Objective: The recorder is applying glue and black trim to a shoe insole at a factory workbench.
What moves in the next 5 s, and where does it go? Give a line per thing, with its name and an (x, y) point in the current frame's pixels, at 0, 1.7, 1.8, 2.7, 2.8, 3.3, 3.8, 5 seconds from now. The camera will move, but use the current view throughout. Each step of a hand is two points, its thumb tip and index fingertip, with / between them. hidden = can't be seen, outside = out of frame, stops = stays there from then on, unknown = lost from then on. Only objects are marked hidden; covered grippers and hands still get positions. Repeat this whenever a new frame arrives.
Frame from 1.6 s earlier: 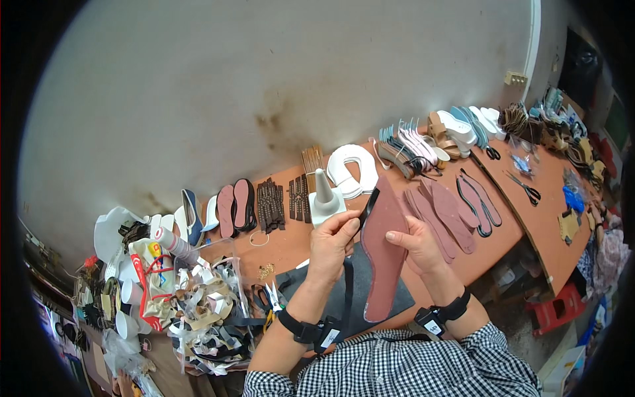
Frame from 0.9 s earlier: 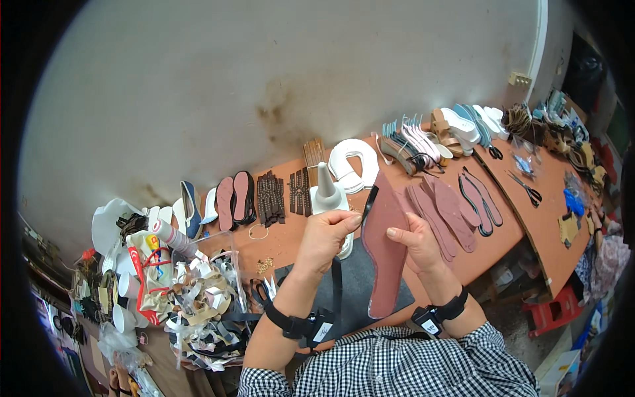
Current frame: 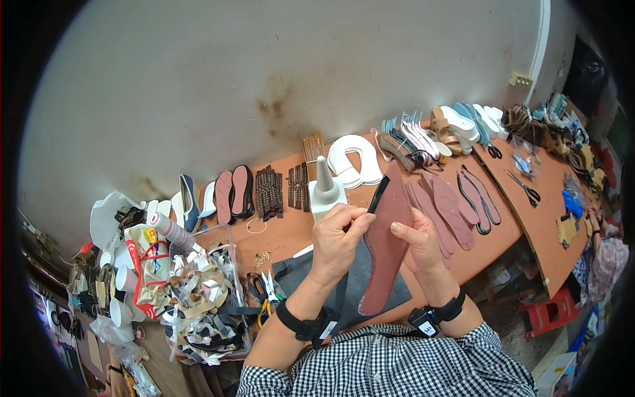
long black trim strip: (373, 207) (370, 217) (370, 218) (370, 219) (369, 218) (359, 219) (367, 222) (368, 232)
left hand: (369, 216)/(368, 216) (360, 223)/(362, 216) (361, 223)/(362, 216) (369, 229)/(367, 230) (368, 228)/(367, 230) (355, 218)/(359, 224) (362, 229)/(365, 230) (368, 242)/(369, 244)
right hand: (395, 225)/(390, 210) (392, 194)/(391, 181) (392, 194)/(392, 180) (392, 193)/(394, 180) (393, 193)/(393, 180) (381, 231)/(380, 214) (388, 232)/(388, 212) (389, 231)/(391, 213)

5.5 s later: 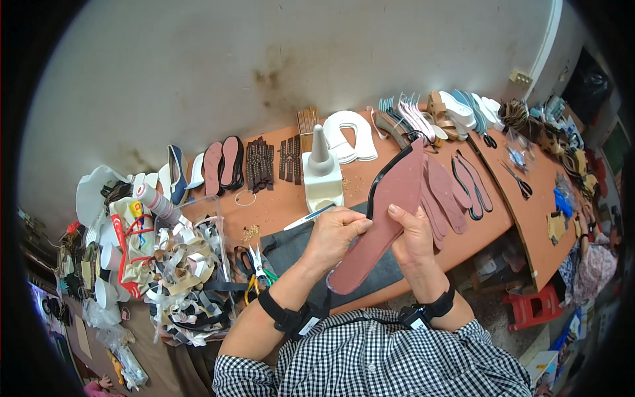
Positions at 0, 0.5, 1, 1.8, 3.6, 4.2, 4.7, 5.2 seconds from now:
pink pointed insole: (384, 219) (387, 214) (392, 209) (392, 212) (394, 199) (399, 196) (412, 192) (422, 188)
long black trim strip: (370, 211) (369, 216) (376, 207) (376, 213) (374, 218) (372, 225) (376, 227) (378, 228)
left hand: (368, 223)/(368, 224) (372, 227)/(365, 220) (367, 222)/(370, 212) (375, 224)/(373, 225) (372, 228)/(369, 230) (367, 226)/(366, 229) (368, 237)/(368, 233) (371, 236)/(371, 232)
right hand: (393, 208)/(395, 189) (394, 207)/(397, 188) (401, 200)/(403, 181) (400, 204)/(402, 186) (381, 206)/(382, 198) (380, 212)/(382, 207) (396, 202)/(395, 198) (407, 193)/(407, 190)

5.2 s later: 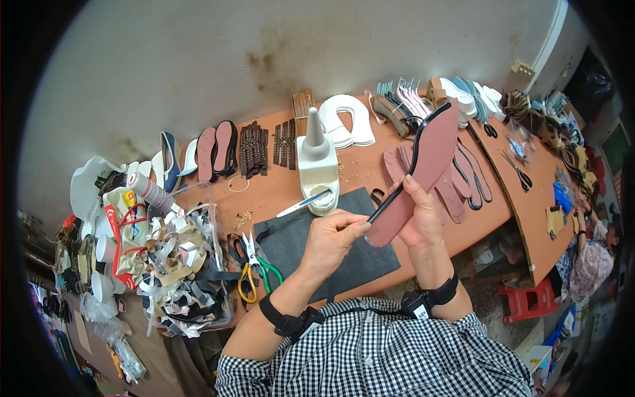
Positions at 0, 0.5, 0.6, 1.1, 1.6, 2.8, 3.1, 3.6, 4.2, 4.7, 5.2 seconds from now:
pink pointed insole: (422, 175) (426, 173) (427, 173) (431, 174) (387, 173) (359, 229) (363, 230) (378, 236) (376, 236) (366, 234) (361, 231)
long black trim strip: (375, 215) (372, 213) (372, 213) (370, 207) (346, 191) (344, 220) (348, 222) (352, 214) (346, 205) (339, 195) (333, 187)
left hand: (367, 224)/(368, 219) (365, 224)/(366, 220) (365, 223)/(365, 220) (364, 216)/(365, 219) (332, 200)/(328, 201) (333, 225)/(337, 218) (337, 229)/(341, 218) (343, 223)/(345, 215) (337, 214)/(337, 213) (331, 204)/(332, 203) (325, 195)/(330, 194)
right hand: (406, 179)/(406, 176) (413, 171)/(409, 175) (414, 172)/(410, 174) (417, 171)/(413, 172) (373, 207)/(367, 208) (366, 225)/(368, 222) (370, 227)/(371, 223) (371, 224)/(370, 222) (365, 213)/(365, 217) (358, 207)/(352, 203) (355, 197)/(352, 196)

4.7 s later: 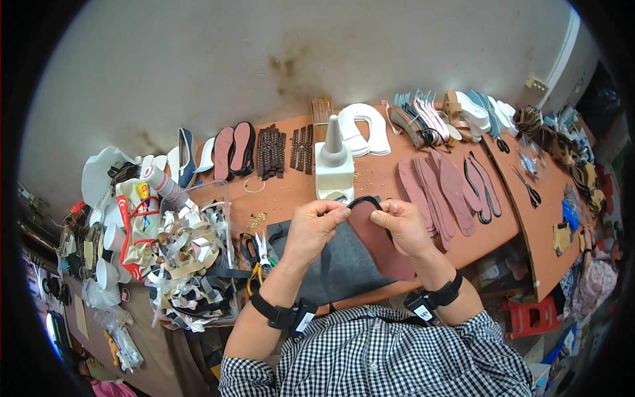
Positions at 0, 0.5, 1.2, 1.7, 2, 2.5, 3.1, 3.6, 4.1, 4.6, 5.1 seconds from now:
pink pointed insole: (379, 241) (374, 238) (367, 234) (366, 233) (362, 233) (358, 236) (355, 229) (359, 227) stops
long black trim strip: (355, 201) (350, 193) (346, 187) (347, 188) (346, 188) (351, 191) (351, 184) (355, 194) (354, 200) (356, 204) (361, 196)
left hand: (347, 209)/(348, 209) (342, 200)/(347, 200) (341, 199)/(341, 192) (344, 201)/(345, 196) (345, 199)/(348, 200) (346, 202)/(346, 210) (347, 194)/(347, 199) (348, 204)/(348, 200) (349, 211)/(349, 208) (355, 215)/(352, 217) (357, 207)/(357, 210)
right hand: (373, 214)/(368, 210) (370, 204)/(368, 204) (371, 194)/(370, 195) (371, 193)/(369, 194) (370, 192)/(369, 193) (373, 178)/(368, 175) (362, 192)/(358, 188) (375, 177)/(371, 175) (377, 173)/(375, 170) (379, 175)/(378, 172) (362, 198)/(356, 195)

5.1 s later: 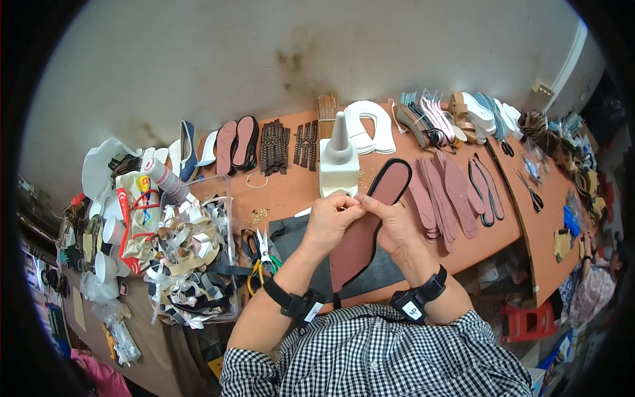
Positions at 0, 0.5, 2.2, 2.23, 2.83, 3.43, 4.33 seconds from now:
pink pointed insole: (365, 226) (372, 225) (383, 220) (383, 221) (394, 213) (396, 213) (399, 211)
long black trim strip: (367, 196) (360, 212) (360, 218) stops
left hand: (362, 207)/(362, 210) (352, 220)/(354, 214) (351, 221)/(353, 221) (351, 221)/(353, 220) (353, 229)/(354, 223) (358, 226)/(357, 225) (353, 228)/(356, 229)
right hand: (368, 198)/(361, 194) (381, 191)/(374, 194) (382, 201)/(382, 193) (383, 200)/(384, 192) (400, 188)/(401, 179) (404, 185)/(405, 178) (410, 184)/(412, 174)

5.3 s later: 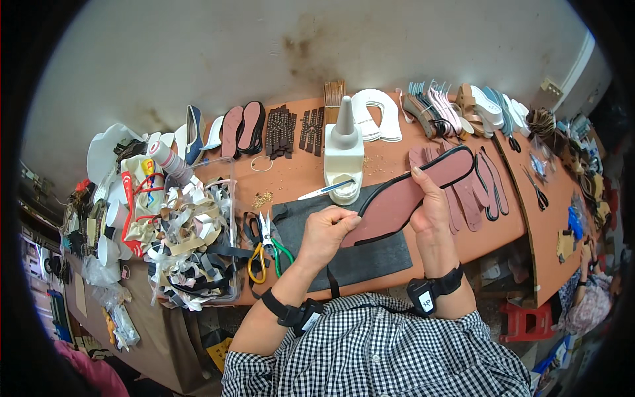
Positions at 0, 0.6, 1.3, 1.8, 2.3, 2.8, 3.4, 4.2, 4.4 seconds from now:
pink pointed insole: (404, 198) (400, 199) (388, 192) (372, 234) (407, 234) (371, 247) (360, 248) (370, 255) (371, 257)
long black trim strip: (363, 208) (359, 211) (336, 202) (358, 224) (343, 233) (296, 209) (309, 216) (318, 222) (316, 222)
green and yellow handled scissors: (267, 240) (267, 240) (267, 240) (267, 240) (267, 240) (267, 240) (267, 241) (275, 266) (274, 270)
left hand: (357, 218)/(357, 219) (355, 222)/(352, 226) (331, 212)/(324, 217) (352, 228)/(349, 221) (305, 252)/(307, 247) (258, 207)/(251, 192) (272, 265)/(262, 263) (275, 291)/(271, 293) (286, 308)/(277, 309)
right hand: (414, 169)/(418, 157) (412, 172)/(412, 166) (378, 224)/(388, 222) (366, 222)/(367, 220) (396, 215)/(395, 212) (359, 227)/(354, 228) (345, 230)/(339, 231) (355, 236)/(352, 238) (355, 241)/(350, 244)

